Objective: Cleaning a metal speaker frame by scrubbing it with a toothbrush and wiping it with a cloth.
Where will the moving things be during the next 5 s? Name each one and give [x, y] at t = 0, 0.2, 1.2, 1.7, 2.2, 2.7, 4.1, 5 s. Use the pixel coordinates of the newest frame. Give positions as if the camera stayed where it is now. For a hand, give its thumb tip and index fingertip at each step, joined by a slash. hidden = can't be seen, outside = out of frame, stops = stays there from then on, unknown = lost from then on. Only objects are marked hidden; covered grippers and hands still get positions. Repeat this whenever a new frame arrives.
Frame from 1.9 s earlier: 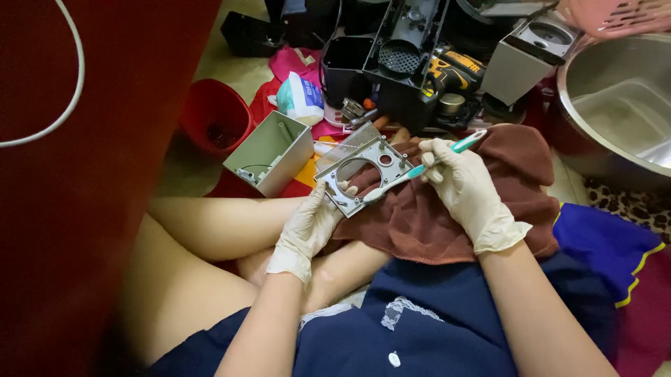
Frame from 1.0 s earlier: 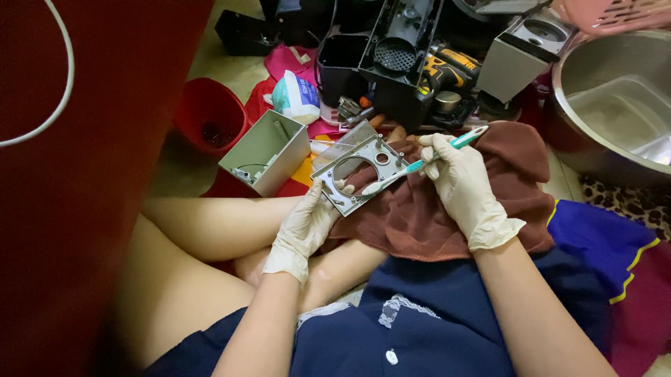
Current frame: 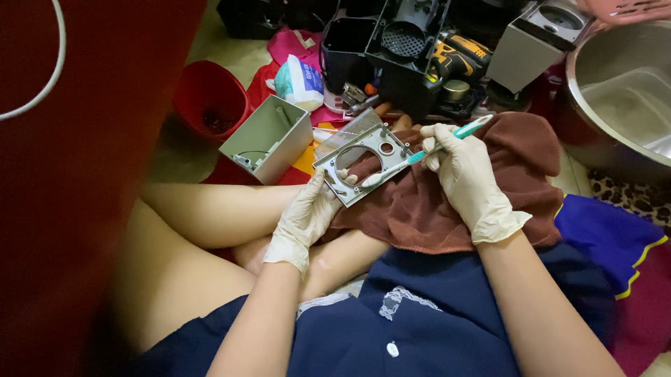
teal and white toothbrush: [426, 153] [423, 153] [431, 153] [428, 153] [435, 151] [442, 142] [448, 133] [442, 130]
left hand: [319, 172]/[326, 167] [320, 173]/[325, 167] [320, 171]/[328, 166] [321, 172]/[328, 167] [319, 173]/[326, 168] [325, 163]/[334, 159] [332, 167]/[340, 165] [330, 165]/[342, 163]
right hand: [438, 123]/[426, 129] [436, 123]/[424, 129] [443, 124]/[433, 129] [439, 124]/[425, 130] [448, 123]/[435, 127] [456, 114]/[441, 119] [465, 87]/[442, 107] [458, 86]/[437, 103]

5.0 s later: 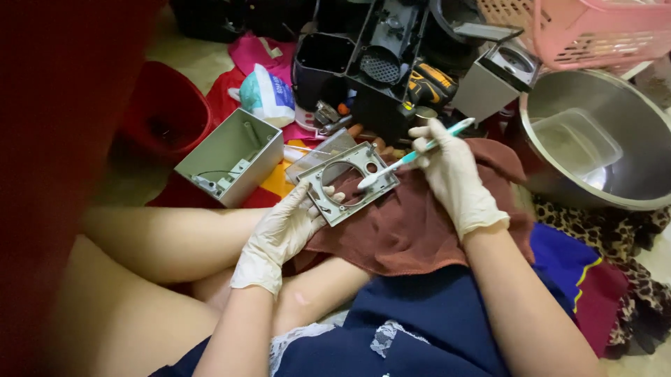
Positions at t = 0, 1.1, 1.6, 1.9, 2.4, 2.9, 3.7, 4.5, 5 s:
gray speaker frame with round holes: [348, 184] [348, 184] [347, 184] [347, 184] [348, 184] [347, 184] [347, 183] [329, 203] [328, 203]
left hand: [304, 183]/[316, 180] [305, 183]/[314, 182] [304, 184]/[313, 182] [304, 183]/[315, 182] [305, 182]/[314, 180] [304, 182]/[314, 180] [303, 182]/[314, 180] [277, 171]/[290, 179] [278, 171]/[288, 175]
right hand: [432, 114]/[411, 128] [439, 113]/[419, 124] [436, 117]/[419, 130] [440, 115]/[420, 127] [442, 117]/[423, 129] [443, 113]/[428, 122] [442, 116]/[424, 128] [442, 110]/[410, 131] [414, 124]/[401, 134]

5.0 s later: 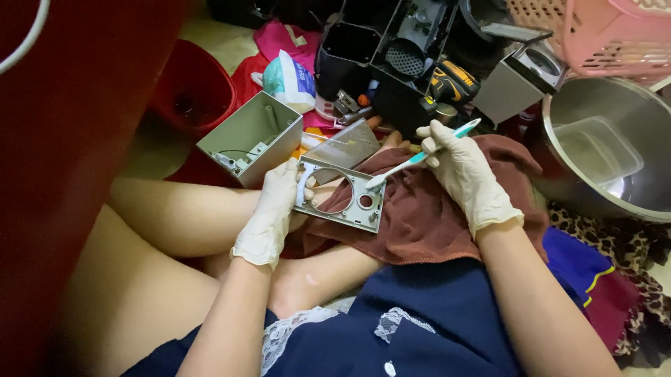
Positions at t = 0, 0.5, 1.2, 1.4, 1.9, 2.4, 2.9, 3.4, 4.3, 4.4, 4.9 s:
teal and white toothbrush: [424, 154] [412, 159] [410, 158] [400, 170] [394, 174] [406, 165] [398, 172] [401, 165] [403, 170] [404, 169] [425, 149]
right hand: [434, 119]/[419, 129] [420, 122]/[405, 130] [422, 118]/[407, 132] [406, 127]/[391, 142] [399, 138]/[388, 150] [411, 122]/[396, 136] [402, 129]/[389, 141] [412, 125]/[395, 136] [415, 119]/[389, 138] [414, 120]/[387, 138] [452, 103]/[423, 114]

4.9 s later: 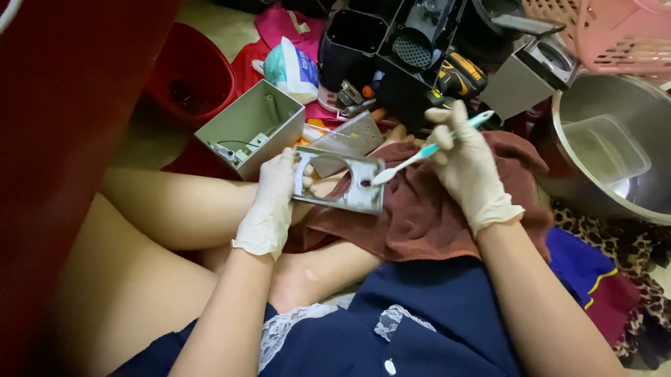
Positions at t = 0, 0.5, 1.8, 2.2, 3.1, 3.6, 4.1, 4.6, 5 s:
gray speaker frame with round holes: [338, 181] [335, 171] [334, 166] [339, 184] [344, 195] stops
teal and white toothbrush: [433, 148] [413, 156] [420, 141] [395, 145] [389, 145] [384, 150] [374, 153] [366, 165] [369, 161]
left hand: [287, 149]/[303, 157] [279, 152]/[297, 158] [276, 151]/[295, 157] [290, 150]/[304, 158] [279, 133]/[319, 151] [273, 133]/[321, 152] [281, 134]/[320, 153] [281, 131]/[322, 151] [278, 135]/[321, 152]
right hand: [464, 101]/[432, 111] [434, 110]/[407, 126] [440, 112]/[420, 115] [421, 119]/[390, 123] [408, 127]/[389, 137] [408, 130]/[400, 140] [396, 140]/[394, 133] [377, 149]/[368, 130] [379, 147]/[373, 117]

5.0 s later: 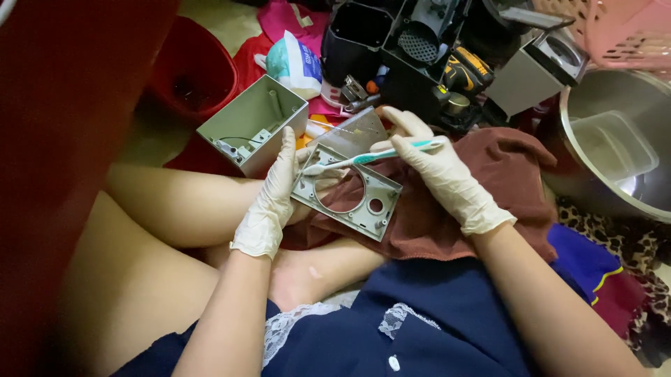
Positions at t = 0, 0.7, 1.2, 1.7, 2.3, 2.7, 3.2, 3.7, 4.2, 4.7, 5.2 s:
teal and white toothbrush: [372, 156] [365, 169] [384, 151] [364, 171] [385, 149] [390, 147] [392, 146] [395, 146] [416, 144] [404, 142] [411, 140]
left hand: [281, 130]/[325, 148] [283, 127]/[320, 146] [285, 128]/[326, 146] [285, 128]/[322, 145] [285, 129]/[321, 149] [285, 126]/[322, 147] [289, 128]/[324, 148] [293, 129]/[328, 147] stops
right hand: [382, 142]/[376, 112] [377, 152]/[371, 126] [403, 124]/[385, 103] [371, 149]/[378, 126] [401, 118]/[385, 107] [404, 120]/[389, 112] [408, 120]/[397, 119] [420, 119]/[402, 125] [444, 106]/[424, 125] [432, 111]/[412, 129] [440, 109]/[418, 130]

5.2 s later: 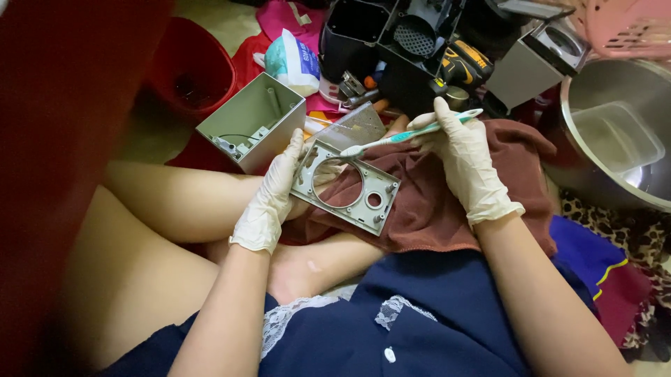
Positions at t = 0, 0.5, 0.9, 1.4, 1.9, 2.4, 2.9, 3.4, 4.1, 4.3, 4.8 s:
teal and white toothbrush: [411, 133] [410, 137] [401, 137] [422, 136] [410, 131] [429, 136] [410, 131] [427, 133] [430, 134] [431, 133] [410, 134]
left hand: [295, 129]/[324, 144] [290, 136]/[315, 147] [292, 136]/[313, 146] [292, 134]/[312, 146] [311, 132]/[322, 147] [316, 142]/[317, 144] [316, 149]/[318, 149] stops
right hand: [439, 101]/[418, 123] [434, 105]/[417, 126] [413, 110]/[409, 124] [451, 97]/[429, 121] [437, 97]/[416, 112] [457, 91]/[439, 111] [434, 102]/[420, 111] [451, 96]/[434, 110] [454, 96]/[438, 110] [457, 94]/[440, 110] [436, 102]/[420, 112]

